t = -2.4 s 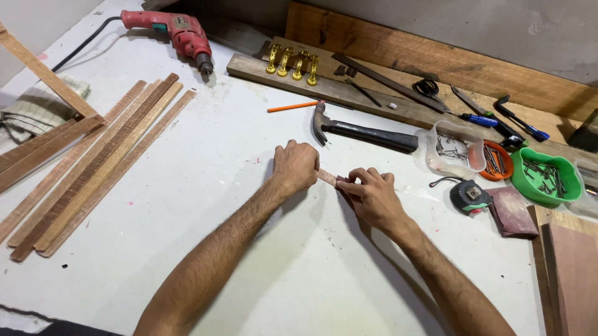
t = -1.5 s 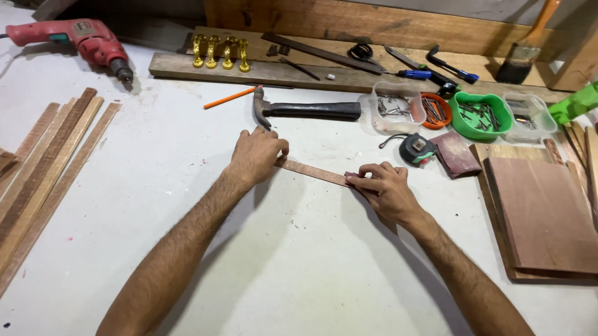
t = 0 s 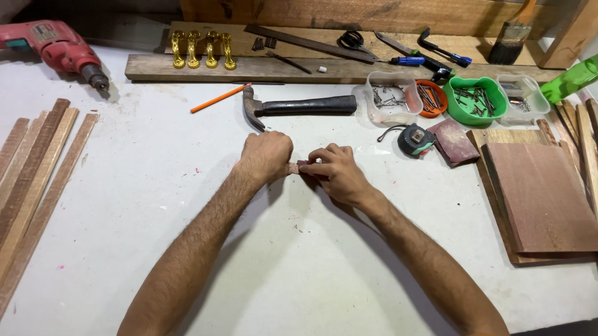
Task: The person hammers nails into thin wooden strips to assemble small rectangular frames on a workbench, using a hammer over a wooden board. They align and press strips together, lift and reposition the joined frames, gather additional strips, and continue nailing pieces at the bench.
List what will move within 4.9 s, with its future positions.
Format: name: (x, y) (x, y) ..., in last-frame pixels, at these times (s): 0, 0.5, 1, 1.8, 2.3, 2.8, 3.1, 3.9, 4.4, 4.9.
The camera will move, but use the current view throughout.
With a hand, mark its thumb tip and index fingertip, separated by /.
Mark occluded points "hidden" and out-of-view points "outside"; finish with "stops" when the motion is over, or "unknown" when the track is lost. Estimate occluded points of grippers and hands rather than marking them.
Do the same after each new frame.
short thin wooden strip: (297, 168) (315, 171) (312, 169) (329, 148) (294, 139) (322, 148) (385, 161) (410, 160) (409, 151) (406, 149)
small folded maroon sandpaper: (305, 168) (341, 174) (327, 171) (384, 160) (339, 161) (330, 155) (401, 151) (428, 133) (441, 120) (442, 119)
left hand: (292, 171)/(278, 164) (287, 170)/(279, 162) (283, 165)/(277, 162) (314, 166)/(311, 163) (296, 134)/(295, 133) (316, 137)/(323, 154) (383, 148)/(383, 166) (412, 147)/(404, 164) (412, 142)/(404, 157) (402, 145)/(390, 157)
right hand: (310, 177)/(301, 171) (347, 186)/(337, 181) (335, 182)/(324, 176) (388, 166)/(387, 146) (343, 168)/(338, 152) (333, 161)/(332, 145) (400, 159)/(402, 145) (426, 138)/(431, 127) (438, 125)/(445, 114) (437, 122)/(444, 111)

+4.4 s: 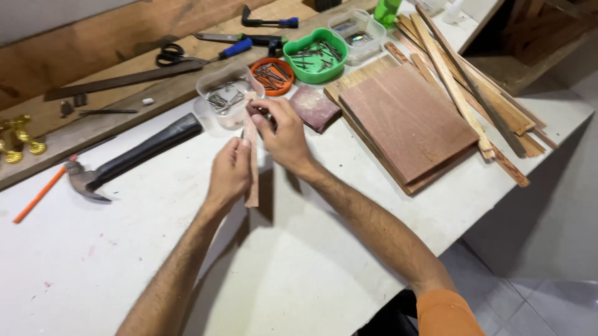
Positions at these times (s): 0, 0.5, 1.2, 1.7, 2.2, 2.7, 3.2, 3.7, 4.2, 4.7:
short thin wooden strip: (250, 149) (249, 148) (209, 149) (203, 139) (236, 159) (229, 167) (212, 174) (184, 187) (150, 193) (130, 205)
small folded maroon sandpaper: (255, 109) (253, 108) (211, 154) (215, 163) (234, 122) (236, 115) (217, 127) (191, 135) (170, 147) (112, 200)
left hand: (246, 141)/(251, 156) (242, 147)/(242, 162) (198, 142)/(210, 153) (192, 133)/(206, 146) (226, 147)/(243, 158) (224, 154)/(236, 172) (208, 160)/(220, 176) (180, 177)/(193, 196) (141, 188)/(164, 204) (115, 193)/(142, 203)
right hand: (255, 115)/(255, 102) (249, 114)/(250, 101) (211, 159)/(209, 147) (215, 167)/(213, 156) (229, 111)/(232, 103) (232, 118)/(232, 108) (216, 129)/(214, 119) (189, 137)/(188, 129) (160, 134)/(159, 120) (123, 208)/(108, 196)

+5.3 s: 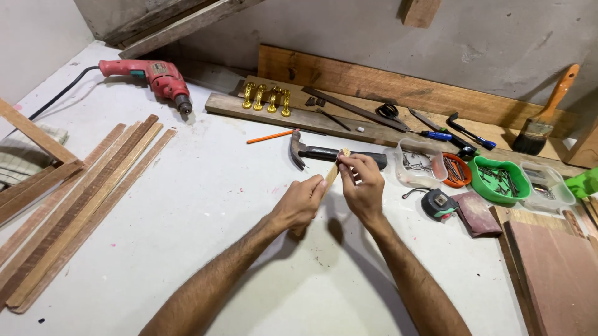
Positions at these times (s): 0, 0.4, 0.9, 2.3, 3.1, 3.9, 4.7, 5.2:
short thin wooden strip: (324, 187) (306, 187) (309, 188) (287, 153) (140, 176) (127, 191) hidden hidden
small folded maroon sandpaper: (341, 160) (324, 157) (330, 152) (298, 174) (220, 170) (256, 172) (494, 233) (542, 269)
left hand: (325, 181)/(321, 197) (306, 184)/(303, 199) (308, 186)/(307, 201) (291, 162)/(292, 164) (148, 180)/(148, 176) (237, 186)/(232, 180) (474, 252)/(469, 244) (562, 256)/(556, 248)
right hand: (341, 164)/(340, 156) (322, 161)/(322, 155) (330, 154)/(330, 148) (303, 188)/(300, 178) (216, 176)/(212, 173) (251, 174)/(256, 162) (508, 240)/(507, 226) (576, 257)/(577, 253)

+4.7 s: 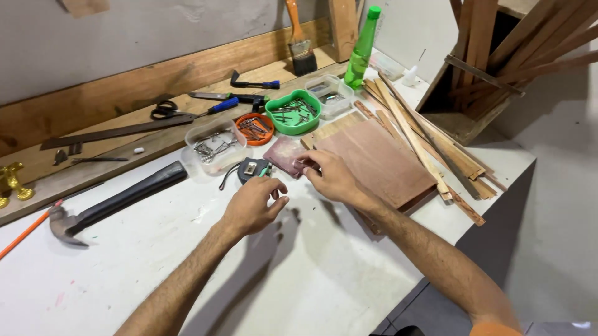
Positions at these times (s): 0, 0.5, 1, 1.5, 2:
small folded maroon sandpaper: (304, 166) (354, 164) (358, 175) stops
long pale wooden strip: (413, 138) (413, 138) (417, 131) (414, 114) (412, 114)
left hand: (286, 200)/(282, 196) (345, 154)/(341, 150) (387, 132)/(386, 126) (394, 137)/(390, 133) (396, 137)/(390, 132)
right hand: (305, 170)/(298, 159) (358, 144)/(360, 139) (406, 143)/(409, 138) (409, 145)/(417, 136) (417, 133)/(417, 132)

